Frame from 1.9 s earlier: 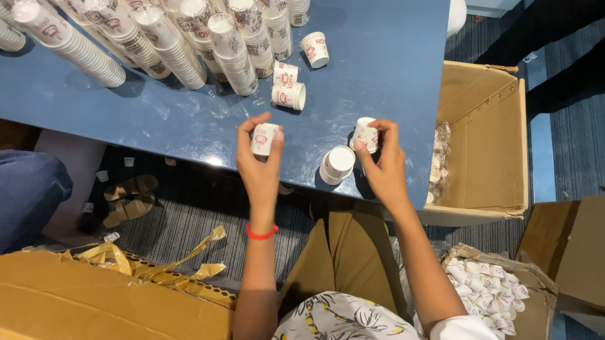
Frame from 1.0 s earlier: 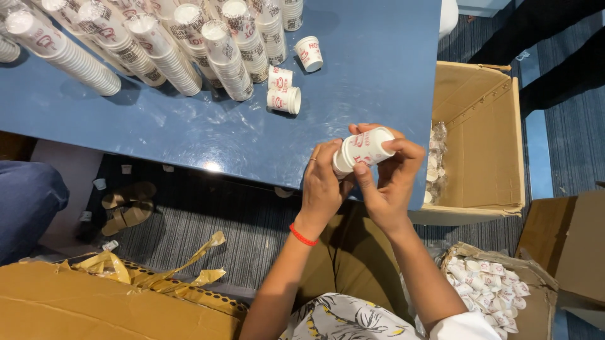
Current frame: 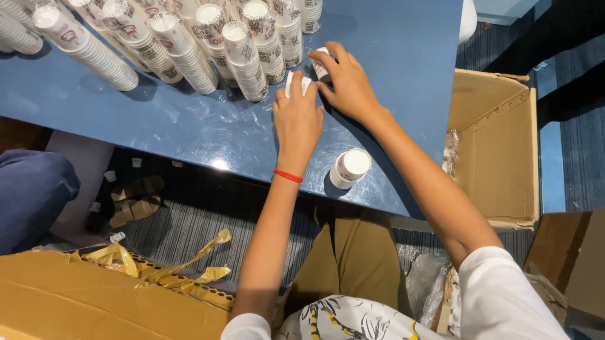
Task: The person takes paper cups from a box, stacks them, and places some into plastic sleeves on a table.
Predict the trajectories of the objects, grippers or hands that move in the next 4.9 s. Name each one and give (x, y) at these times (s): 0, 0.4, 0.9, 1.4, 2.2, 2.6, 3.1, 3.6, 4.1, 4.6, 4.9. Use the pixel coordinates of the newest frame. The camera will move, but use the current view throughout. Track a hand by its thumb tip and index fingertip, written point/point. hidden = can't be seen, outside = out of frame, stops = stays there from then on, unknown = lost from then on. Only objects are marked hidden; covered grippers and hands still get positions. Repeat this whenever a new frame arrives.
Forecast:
stack of paper cups: (350, 168) (350, 168) (350, 168) (350, 168) (350, 168) (350, 168) (350, 168) (353, 181) (350, 162) (343, 153) (343, 153)
white paper cup: (321, 63) (361, 126) (384, 167) (350, 168) (354, 174) (354, 174) hidden hidden hidden hidden hidden
white paper cup: (293, 82) (292, 137) (283, 166) (288, 169) (329, 260) (318, 234) (289, 209) (358, 194) (356, 174) (339, 172) (339, 172)
nested white paper cups: (304, 93) (306, 160) (297, 188) (299, 194) (349, 230) (389, 204) (359, 175) hidden hidden hidden hidden
left hand: (319, 112)/(315, 87) (315, 156)/(310, 132) (311, 178)/(303, 158) (314, 184)/(308, 164) (317, 241)/(330, 235) (291, 209)/(311, 211) (270, 213)/(272, 186) (370, 175)/(350, 146) (374, 172)/(352, 134) (315, 322)/(298, 282) outside
right hand: (318, 87)/(311, 53) (357, 146)/(347, 123) (376, 173)/(395, 155) (355, 178)/(341, 154) (352, 242)/(347, 221) (370, 212)/(409, 191) (352, 183)/(388, 157) (342, 185)/(389, 143) (339, 187)/(381, 141) (344, 224)/(374, 203) (269, 294)/(262, 295)

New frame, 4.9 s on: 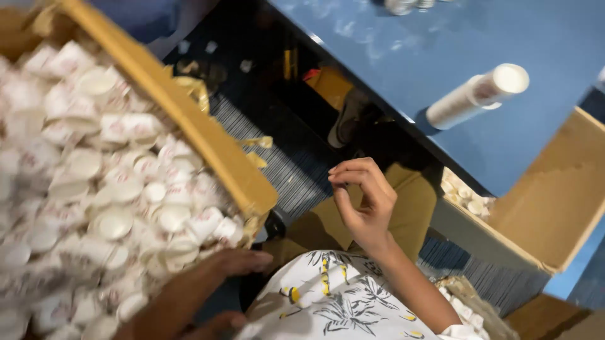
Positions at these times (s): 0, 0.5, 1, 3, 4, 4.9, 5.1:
clear plastic sleeve: hidden (177, 226) (188, 205) outside (466, 179) (422, 227) (414, 228)
crumpled bunch of plastic sleeves: hidden outside outside hidden (502, 23) stops
right hand: (341, 181)/(341, 174) (207, 226)/(178, 220) (216, 221)/(214, 220) (593, 123)/outside (471, 205)/(487, 189) (440, 197)/(443, 197) (446, 200)/(446, 200)

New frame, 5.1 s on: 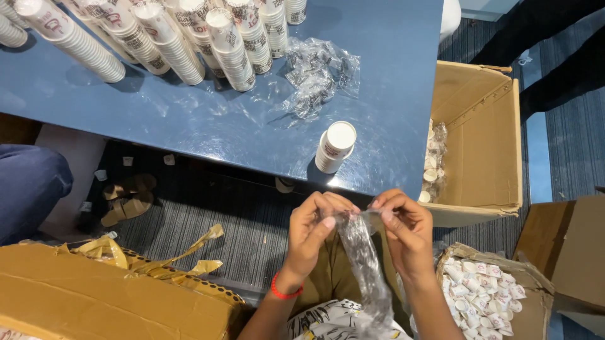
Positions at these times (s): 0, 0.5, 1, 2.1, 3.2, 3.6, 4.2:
stack of paper cups: (335, 147) (335, 147) (335, 147) (359, 147) (354, 168) (328, 181) (230, 117)
clear plastic sleeve: (366, 264) (371, 246) (354, 123) (360, 151) (353, 170) (329, 181) (231, 117)
left hand: (342, 223)/(338, 223) (329, 194)/(326, 198) (311, 146)/(314, 120) (372, 210)/(365, 213) (363, 188)/(363, 165) (304, 173)/(281, 159) (262, 123)/(213, 112)
right hand: (383, 215)/(384, 213) (384, 188)/(383, 204) (355, 142)/(358, 128) (382, 179)/(396, 187) (353, 197)/(365, 178) (345, 208)/(367, 187) (304, 169)/(317, 136)

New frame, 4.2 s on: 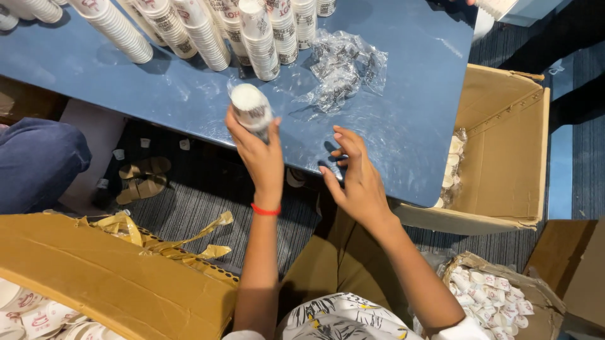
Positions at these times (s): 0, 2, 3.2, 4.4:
left hand: (282, 118)/(234, 103) outside outside outside
right hand: (320, 169)/(338, 137) outside outside/(67, 323) outside/(63, 320)

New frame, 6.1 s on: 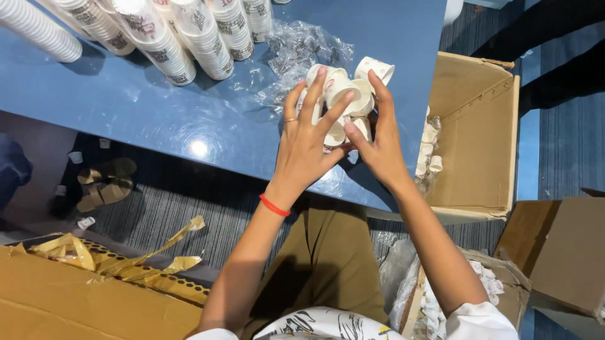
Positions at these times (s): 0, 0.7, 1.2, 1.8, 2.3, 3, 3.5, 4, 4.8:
handful of paper cups: (342, 99) (317, 130) (317, 130) hidden hidden hidden hidden hidden hidden
white paper cup: (374, 72) (378, 103) (385, 150) (384, 161) (385, 152) (353, 157) hidden hidden hidden
white paper cup: hidden (309, 162) (299, 170) (311, 173) stops
white paper cup: hidden (338, 159) (338, 159) (349, 163) (330, 174) (300, 191) (309, 160) (320, 152) (319, 157)
white paper cup: hidden (275, 137) (275, 137) (275, 137) (275, 137) (275, 137) (275, 137) (275, 137) (273, 123)
white paper cup: hidden (305, 142) (305, 142) (305, 142) (305, 142) (305, 142) (305, 142) (305, 142) (307, 124)
left hand: (351, 146)/(355, 98) (330, 174)/(310, 131) (316, 180)/(298, 158) (360, 184)/(348, 158) (355, 188)/(355, 178) (326, 205)/(307, 179) (320, 170)/(301, 143) (326, 165)/(318, 127) (305, 139)/(323, 113)
right hand: (345, 125)/(373, 76) (376, 116)/(393, 92) (386, 147)/(404, 142) (377, 154)/(376, 145) (380, 145)/(402, 131) (346, 164)/(373, 140) (315, 169)/(325, 139) (319, 165)/(336, 122) (334, 150)/(342, 124)

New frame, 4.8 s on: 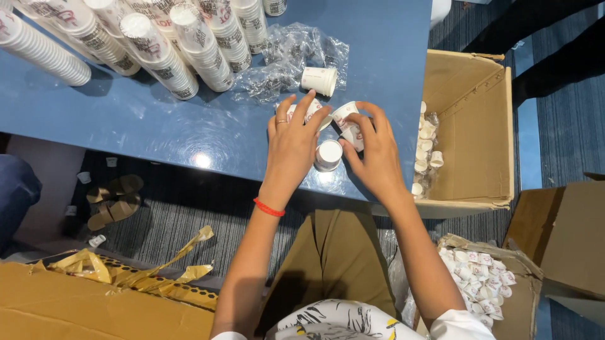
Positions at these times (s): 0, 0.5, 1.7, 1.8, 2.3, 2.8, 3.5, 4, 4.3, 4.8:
white paper cup: (328, 158) (328, 158) (328, 158) (328, 158) (328, 158) (332, 157) (336, 156) (325, 148) (305, 145) hidden
white paper cup: (286, 113) (283, 120) (334, 143) (329, 148) (270, 142) (325, 142) hidden hidden hidden hidden
white paper cup: (318, 113) (303, 127) hidden hidden hidden hidden hidden hidden hidden hidden
nested white paper cups: (320, 80) (320, 80) (320, 80) (320, 80) (324, 84) (343, 100) (354, 127) (330, 132) (313, 126) hidden
left hand: (313, 134)/(329, 108) (295, 135)/(298, 106) (333, 139)/(335, 136) (328, 140)/(334, 136) (286, 138)/(258, 123) (349, 145)/(331, 125) (347, 161)/(328, 131) (331, 189)/(295, 153) outside/(286, 307) outside
right hand: (341, 143)/(348, 117) (348, 134)/(350, 116) (328, 168)/(342, 116) (340, 170)/(343, 116) (325, 107)/(318, 83) (336, 109)/(342, 76) (342, 142)/(370, 122) (315, 158)/(335, 130) (326, 137)/(361, 101) outside/(102, 315)

